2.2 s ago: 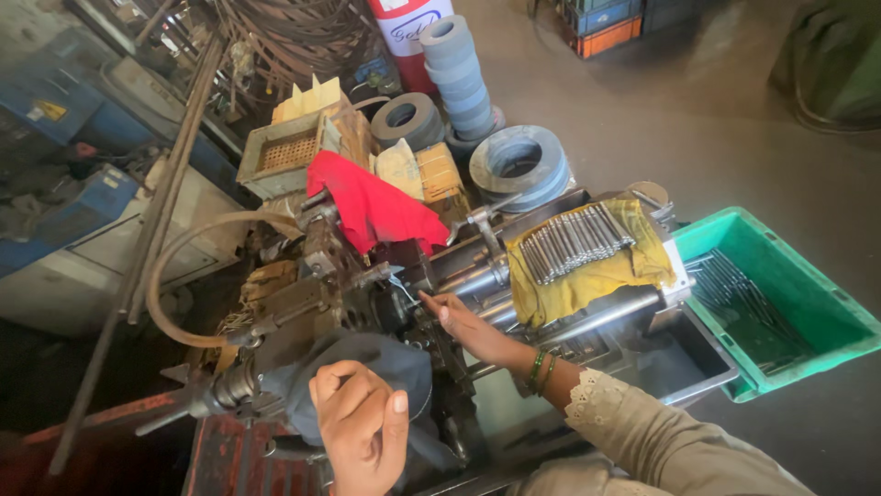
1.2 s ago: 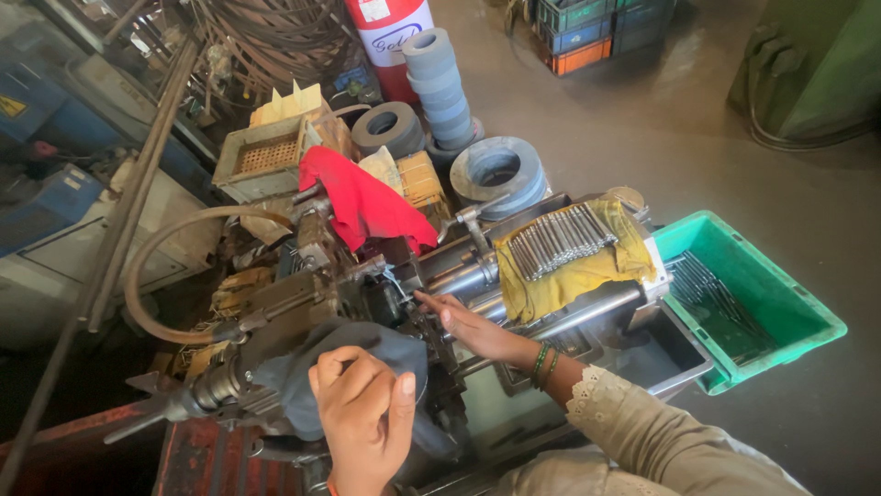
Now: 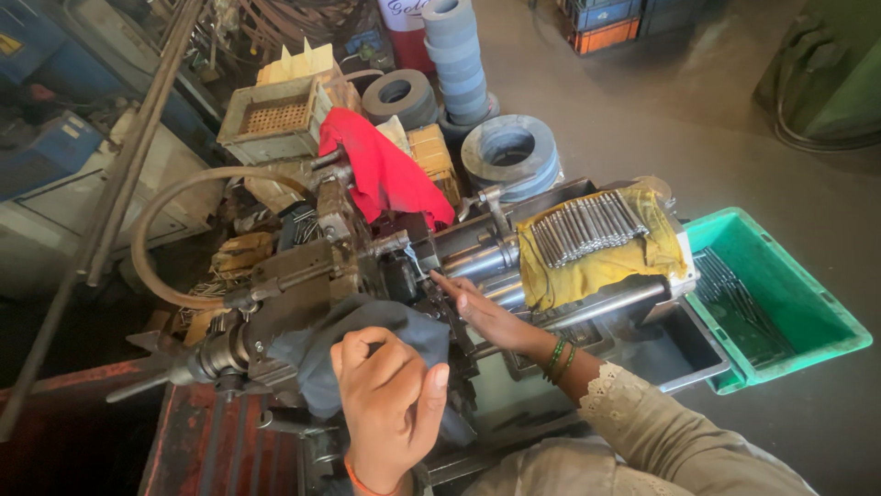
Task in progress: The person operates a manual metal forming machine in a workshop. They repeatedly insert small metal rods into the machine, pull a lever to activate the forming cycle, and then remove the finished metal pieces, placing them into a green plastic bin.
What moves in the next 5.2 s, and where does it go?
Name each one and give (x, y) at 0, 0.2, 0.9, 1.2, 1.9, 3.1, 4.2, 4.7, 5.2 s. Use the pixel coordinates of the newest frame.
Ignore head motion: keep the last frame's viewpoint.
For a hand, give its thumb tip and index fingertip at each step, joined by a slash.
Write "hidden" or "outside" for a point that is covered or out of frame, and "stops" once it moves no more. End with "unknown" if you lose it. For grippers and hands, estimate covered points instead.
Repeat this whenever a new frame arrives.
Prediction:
small steel rod: hidden hidden hidden hidden hidden (509, 254) (478, 262) stops
left hand: (447, 363)/(431, 379) (447, 364)/(432, 380) (447, 363)/(430, 381) (446, 362)/(430, 381) (445, 370)/(432, 386) (443, 367)/(434, 386) (449, 372)/(431, 394) (479, 395)/(475, 364) unknown
right hand: (459, 300)/(433, 274) (458, 300)/(434, 274) (459, 301)/(433, 275) (459, 298)/(434, 276) (622, 187)/(621, 184) (517, 260)/(508, 254) (488, 271)/(483, 265) stops

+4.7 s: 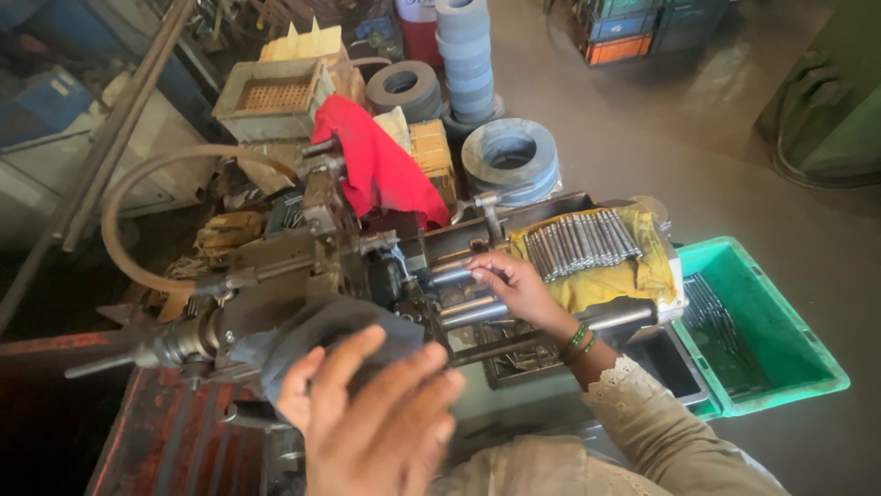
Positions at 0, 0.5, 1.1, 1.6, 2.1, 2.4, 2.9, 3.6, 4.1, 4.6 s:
small steel rod: (467, 266) (461, 269) (462, 265) (477, 261) (477, 255) (456, 263) (418, 279) stops
machine lever with black knob: (330, 353) (330, 353) (330, 353) (330, 353) (325, 358) (331, 358) (344, 360) stops
right hand: (476, 275)/(471, 269) (472, 277)/(467, 272) (473, 274)/(468, 268) (472, 269)/(468, 258) (472, 265)/(469, 257) (458, 265)/(460, 262) (424, 273)/(433, 274) (433, 277)/(436, 281) stops

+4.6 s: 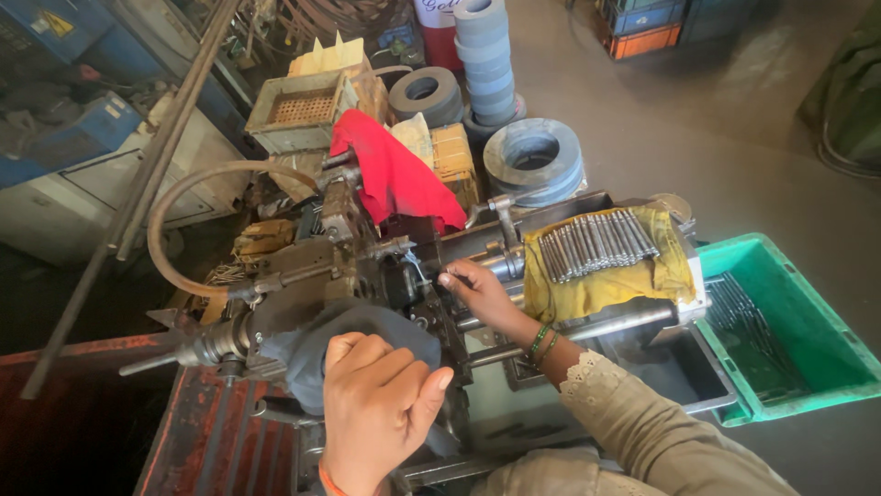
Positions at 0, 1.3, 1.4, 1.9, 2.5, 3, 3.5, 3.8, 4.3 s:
small steel rod: (429, 282) (427, 282) (425, 283) (424, 284) (425, 284) (467, 257) (437, 279) (437, 279) (422, 274)
machine lever with black knob: (352, 360) (345, 359) (345, 360) (346, 361) (348, 361) (347, 361) (350, 362) (343, 362) (318, 367)
left hand: (452, 369)/(417, 393) (453, 374)/(414, 399) (454, 376)/(413, 402) (452, 375)/(411, 404) (453, 375)/(413, 402) (451, 377)/(414, 401) (451, 378)/(416, 399) (450, 376)/(413, 401) (434, 371)/(403, 392)
right hand: (443, 280)/(446, 284) (437, 281)/(441, 282) (434, 281)/(439, 283) (429, 283)/(441, 287) (431, 283)/(439, 286) (477, 259)/(475, 256) (458, 271)/(450, 267) (454, 280)/(445, 263) (446, 283)/(429, 267)

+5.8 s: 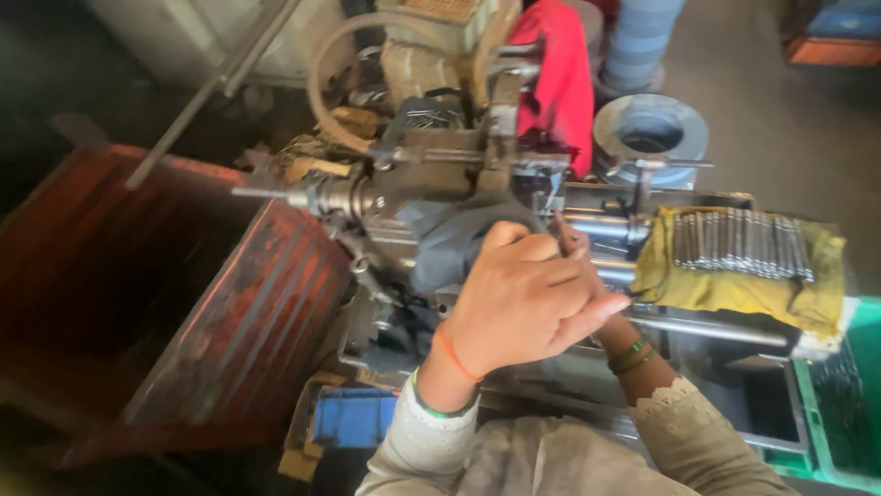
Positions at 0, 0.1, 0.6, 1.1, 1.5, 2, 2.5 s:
small steel rod: (546, 214) (549, 216) (554, 217) (558, 220) (561, 219) (565, 221) hidden
machine lever with black knob: (504, 249) (507, 249) (525, 249) (534, 250) (543, 249) (546, 253) (557, 260)
left hand: (624, 304)/(583, 295) (625, 308)/(584, 300) (637, 317)/(589, 314) (636, 316)/(580, 320) (643, 315)/(582, 319) (635, 312)/(576, 319) (641, 318)/(582, 324)
right hand: (555, 255)/(556, 219) (556, 257)/(560, 216) (584, 256)/(563, 220) (586, 258)/(564, 221) (589, 258)/(567, 221) (595, 262)/(573, 226) (628, 330)/(615, 305)

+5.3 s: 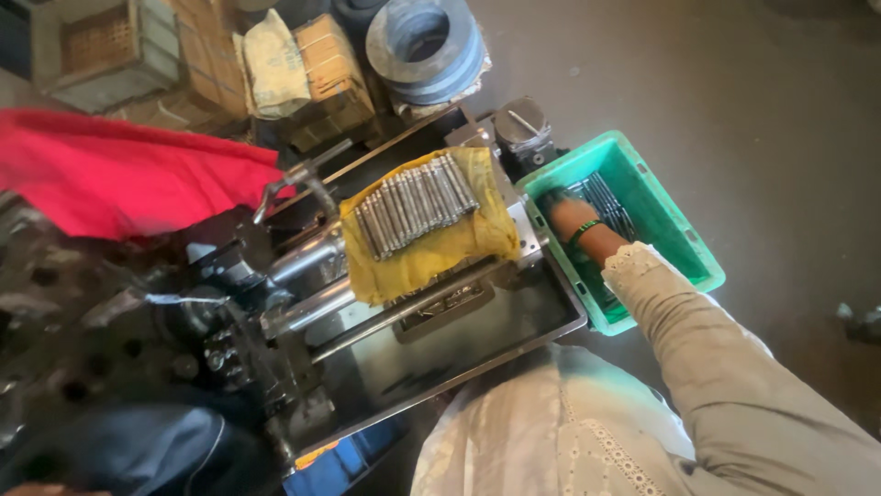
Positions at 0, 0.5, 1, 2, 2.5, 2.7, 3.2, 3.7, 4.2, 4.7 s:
small steel rod: hidden (561, 210) (451, 188) (421, 213) hidden hidden hidden hidden hidden hidden
small steel rod: hidden hidden hidden hidden hidden hidden hidden (363, 265) (351, 291) (328, 272)
right hand: (555, 215)/(546, 204) (553, 199)/(558, 188) (445, 184)/(442, 158) (410, 233)/(400, 181) (443, 249)/(395, 151) (431, 254)/(380, 160) (395, 261)/(347, 175) (364, 296)/(343, 256) (361, 317)/(345, 285) (325, 283)/(316, 257)

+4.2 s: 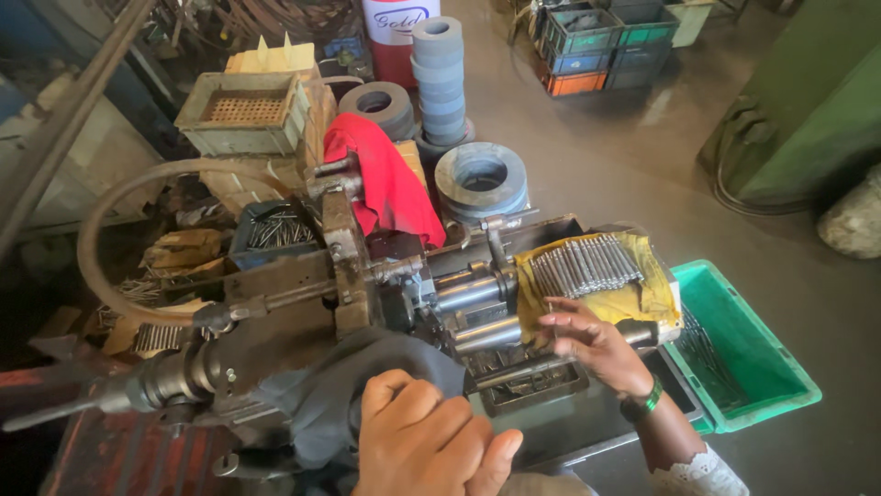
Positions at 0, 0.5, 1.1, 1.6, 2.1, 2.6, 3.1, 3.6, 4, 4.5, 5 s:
small steel rod: (549, 324) (534, 304) (462, 294) (423, 308) (419, 307) (427, 306) (459, 295) (436, 307) (427, 303) stops
machine lever with black knob: (390, 401) (393, 399) (376, 437) (369, 477) (363, 472) (362, 468) (366, 469) (377, 469) (396, 463) (396, 440) (395, 429)
left hand: (516, 431)/(473, 442) (518, 431)/(469, 449) (432, 447)/(418, 465) (407, 477)/(397, 489) (404, 472)/(396, 479) (404, 469)/(401, 473) (408, 468)/(408, 470) (419, 469)/(420, 469) (430, 471)/(429, 469) (434, 435)/(434, 432) (434, 423)/(432, 420)
right hand: (554, 348)/(544, 318) (531, 312)/(523, 290) (457, 301)/(458, 296) (429, 308)/(433, 306) (425, 309)/(432, 307) (441, 305)/(448, 306) (479, 291)/(471, 285) (458, 303)/(447, 294) (457, 310)/(433, 290) (459, 316)/(431, 293) (469, 327)/(437, 301)

